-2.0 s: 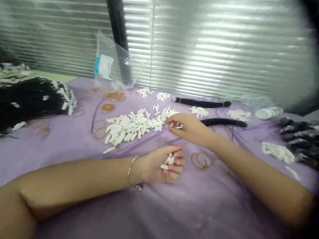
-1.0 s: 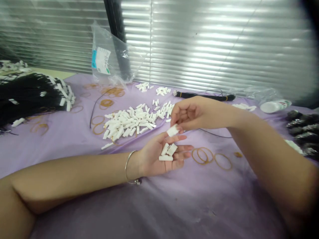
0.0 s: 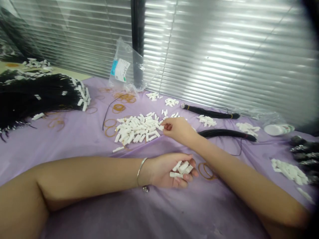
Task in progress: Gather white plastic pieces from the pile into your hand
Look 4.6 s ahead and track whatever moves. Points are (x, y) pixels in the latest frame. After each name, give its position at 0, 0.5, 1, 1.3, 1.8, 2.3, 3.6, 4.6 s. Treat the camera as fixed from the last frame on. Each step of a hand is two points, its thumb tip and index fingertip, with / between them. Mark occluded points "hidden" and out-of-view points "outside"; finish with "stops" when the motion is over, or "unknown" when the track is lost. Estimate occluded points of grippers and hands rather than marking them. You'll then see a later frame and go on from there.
first handful of white plastic pieces: (181, 169) (178, 162) (177, 168) (177, 167) (180, 160) (180, 162) (183, 170) (180, 165)
left hand: (192, 158)/(192, 165) (189, 152)/(184, 156) (192, 158)/(184, 164) (192, 157)/(184, 162) (184, 146)/(192, 153) (187, 148)/(185, 157) (198, 161)/(192, 163) (187, 148)/(188, 156)
right hand: (167, 129)/(162, 125) (179, 131)/(172, 125) (153, 139)/(149, 136) (158, 141)/(152, 139) (191, 146)/(183, 145) (184, 131)/(180, 129) (174, 142)/(170, 137) (176, 139)/(168, 120)

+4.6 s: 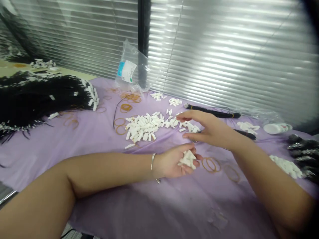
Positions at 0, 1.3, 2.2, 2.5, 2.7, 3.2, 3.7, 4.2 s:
first handful of white plastic pieces: (188, 159) (189, 162) (167, 111) (151, 104) (146, 102) (143, 103) stops
left hand: (193, 145)/(194, 152) (195, 145)/(194, 155) (176, 106)/(173, 111) unknown
right hand: (184, 137)/(176, 119) (182, 131)/(180, 126) (186, 142)/(185, 142) (183, 145)/(184, 144) (182, 145)/(184, 144) (183, 144)/(183, 144) (189, 134)/(189, 127) (198, 134)/(204, 136)

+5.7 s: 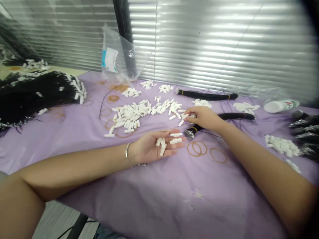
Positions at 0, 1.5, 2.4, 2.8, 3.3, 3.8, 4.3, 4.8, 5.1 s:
second handful of white plastic pieces: (165, 143) (164, 145) (166, 143) (165, 146) (163, 146) (159, 150) (148, 145) stops
left hand: (171, 135)/(179, 132) (172, 135)/(173, 138) (173, 132)/(177, 137) (174, 133)/(177, 138) (175, 135)/(172, 139) (168, 138)/(169, 141) (153, 131)/(155, 138) (153, 131)/(153, 140) (155, 132)/(155, 141)
right hand: (185, 119)/(185, 117) (186, 116)/(186, 113) (172, 142)/(167, 138) (168, 144)/(169, 138) (153, 122)/(155, 118) (139, 125)/(143, 123) (129, 125)/(130, 122) (132, 125)/(125, 127) (136, 127)/(134, 127)

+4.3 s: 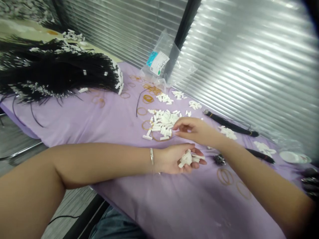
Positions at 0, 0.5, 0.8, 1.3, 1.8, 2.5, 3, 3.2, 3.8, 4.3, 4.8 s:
second handful of white plastic pieces: (188, 159) (191, 161) (190, 162) (187, 159) (185, 157) (190, 165) (188, 158) (187, 160) (181, 156) (175, 142) (195, 144)
single orange rubber band: hidden hidden hidden hidden hidden hidden (174, 169) (174, 170) (172, 166) (171, 155) (183, 173)
left hand: (195, 147)/(201, 156) (196, 148)/(201, 158) (196, 149)/(201, 159) (194, 147)/(202, 155) (193, 145)/(202, 154) (199, 153)/(202, 163) (194, 145)/(198, 153) (196, 147)/(198, 155) (192, 140)/(194, 148) (191, 134)/(195, 140) (213, 139)/(217, 146)
right hand: (177, 135)/(175, 132) (169, 133)/(161, 131) (172, 136)/(169, 135) (192, 147)/(190, 145) (195, 154)/(186, 142) (180, 141)/(179, 140) (190, 134)/(188, 132) (180, 136)/(176, 133) (224, 170)/(216, 157) (217, 187)/(210, 179) (216, 201)/(209, 200)

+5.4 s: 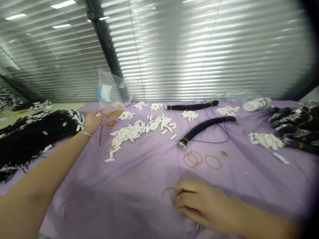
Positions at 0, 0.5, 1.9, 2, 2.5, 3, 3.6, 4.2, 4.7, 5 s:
second handful of white plastic pieces: (98, 115) (103, 124) stops
third handful of white plastic pieces: hidden hidden (111, 124) (115, 123) (105, 128) (101, 129) (136, 155) (136, 156) (139, 156) (132, 157)
single orange rubber band: (169, 193) (170, 193) (171, 180) stops
right hand: (182, 208)/(177, 211) (182, 206)/(178, 209) (182, 196)/(174, 188) (172, 180)/(166, 167) (106, 156)/(108, 152) (118, 158)/(116, 149) (138, 146)/(141, 144) (172, 137)/(172, 138) (152, 134)/(152, 131) (175, 148)/(171, 134)

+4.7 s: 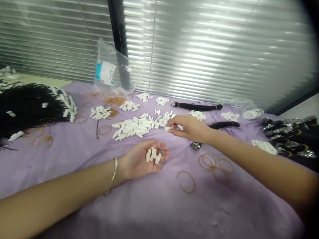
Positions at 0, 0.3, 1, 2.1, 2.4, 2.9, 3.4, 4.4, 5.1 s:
third handful of white plastic pieces: (153, 156) (147, 157) (149, 158) (145, 159) (147, 160) (149, 160) (151, 159) (150, 158) (149, 156)
small bunch of orange rubber bands: (210, 163) (210, 163) (225, 184) hidden hidden hidden hidden hidden hidden
left hand: (158, 141)/(164, 147) (158, 144)/(155, 148) (160, 147)/(155, 152) (159, 148)/(153, 155) (160, 149)/(155, 157) (160, 146)/(159, 154) (158, 143)/(163, 150) (160, 146)/(156, 152) (157, 141)/(155, 148)
right hand: (168, 132)/(165, 129) (200, 151)/(191, 135) (226, 177)/(217, 178) (96, 87)/(99, 81) (144, 96)/(142, 83) (182, 127)/(183, 127) (181, 128)/(180, 127) (172, 125)/(175, 125) (162, 141)/(159, 132)

